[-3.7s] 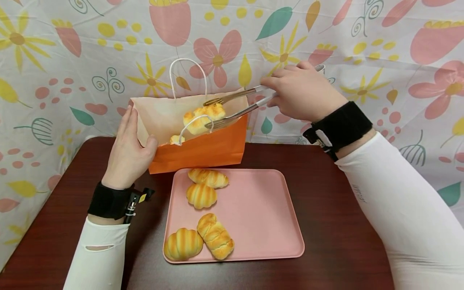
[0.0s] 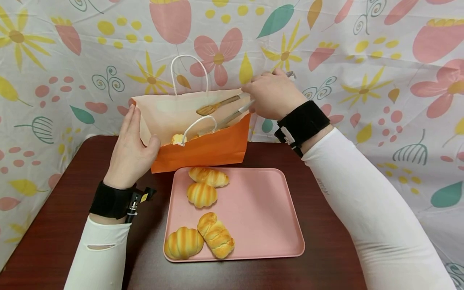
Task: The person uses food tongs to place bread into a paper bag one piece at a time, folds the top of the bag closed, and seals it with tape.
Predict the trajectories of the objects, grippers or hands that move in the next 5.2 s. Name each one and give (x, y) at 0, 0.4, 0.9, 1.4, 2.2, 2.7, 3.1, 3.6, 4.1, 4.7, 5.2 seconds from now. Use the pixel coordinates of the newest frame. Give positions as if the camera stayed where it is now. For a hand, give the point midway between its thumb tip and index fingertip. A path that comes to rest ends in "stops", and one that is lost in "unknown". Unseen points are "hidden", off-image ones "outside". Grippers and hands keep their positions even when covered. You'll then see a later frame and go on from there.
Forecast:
metal food tongs: (243, 103) (250, 99) (262, 102) (276, 107) (297, 127) (300, 151) (287, 172) (266, 193) (249, 214) (242, 225) (236, 229)
right hand: (255, 103) (263, 97) (278, 99) (293, 107) (319, 131) (319, 155) (305, 174) (282, 194) (263, 213) (258, 223) (253, 226)

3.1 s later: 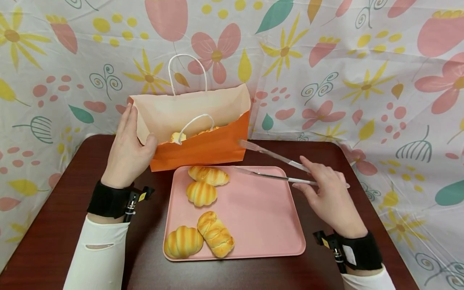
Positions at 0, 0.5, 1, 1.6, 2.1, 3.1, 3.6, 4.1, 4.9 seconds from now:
metal food tongs: (286, 171) (265, 191) (248, 212) (241, 224) (235, 228) (232, 229) (232, 228) (237, 223) (251, 213)
plump striped croissant: (183, 242) (183, 242) (183, 242) (183, 242) (183, 242) (183, 243) (182, 240) (182, 233) (192, 215)
right hand: (305, 172) (282, 192) (262, 211) (257, 222) (252, 225) (249, 228) (251, 226) (254, 223) (268, 212)

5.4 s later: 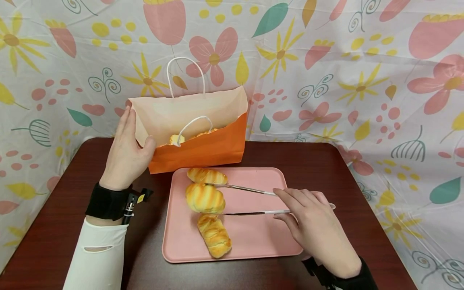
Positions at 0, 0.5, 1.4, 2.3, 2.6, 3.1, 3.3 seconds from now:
metal food tongs: (265, 203) (281, 192) (303, 160) (283, 105) (261, 102) (229, 104) (219, 106)
plump striped croissant: (205, 198) (220, 183) (232, 147) (212, 100) (199, 107) (175, 119) (170, 124)
right hand: (282, 204) (298, 195) (323, 162) (303, 107) (280, 103) (247, 103) (237, 104)

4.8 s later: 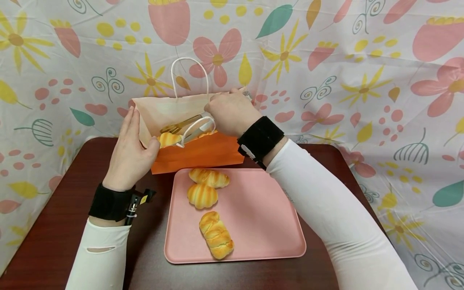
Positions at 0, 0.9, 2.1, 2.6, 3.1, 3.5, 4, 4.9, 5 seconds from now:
metal food tongs: (202, 122) (204, 124) (214, 116) (223, 109) (239, 108) (263, 109) (283, 123) (289, 177) (283, 190)
right hand: (223, 120) (225, 123) (228, 116) (240, 108) (256, 108) (280, 113) (300, 128) (306, 183) (300, 195)

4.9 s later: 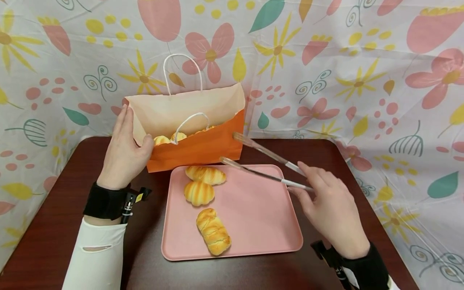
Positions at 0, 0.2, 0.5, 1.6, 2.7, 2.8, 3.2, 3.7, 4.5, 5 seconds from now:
metal food tongs: (284, 172) (278, 185) (269, 206) (265, 244) (269, 222) (270, 221) (275, 232) (269, 236) (264, 237) (265, 238)
long twisted bread: (214, 231) (214, 231) (214, 231) (214, 231) (220, 219) stops
right hand: (301, 178) (295, 190) (286, 210) (280, 248) (287, 224) (288, 223) (293, 233) (287, 238) (279, 244) (281, 243)

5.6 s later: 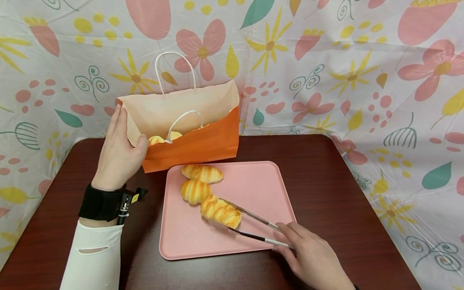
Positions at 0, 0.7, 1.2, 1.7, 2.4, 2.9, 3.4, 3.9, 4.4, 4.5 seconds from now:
metal food tongs: (267, 232) (275, 220) (286, 205) (300, 183) (311, 133) (281, 109) (258, 106) (248, 97) (242, 101) (241, 101)
long twisted bread: (221, 212) (229, 197) (237, 180) (244, 155) (251, 100) (220, 91) (203, 102) (197, 99) (198, 109) (199, 110)
right hand: (283, 237) (291, 226) (302, 213) (316, 191) (329, 141) (301, 115) (278, 109) (268, 101) (259, 101) (258, 100)

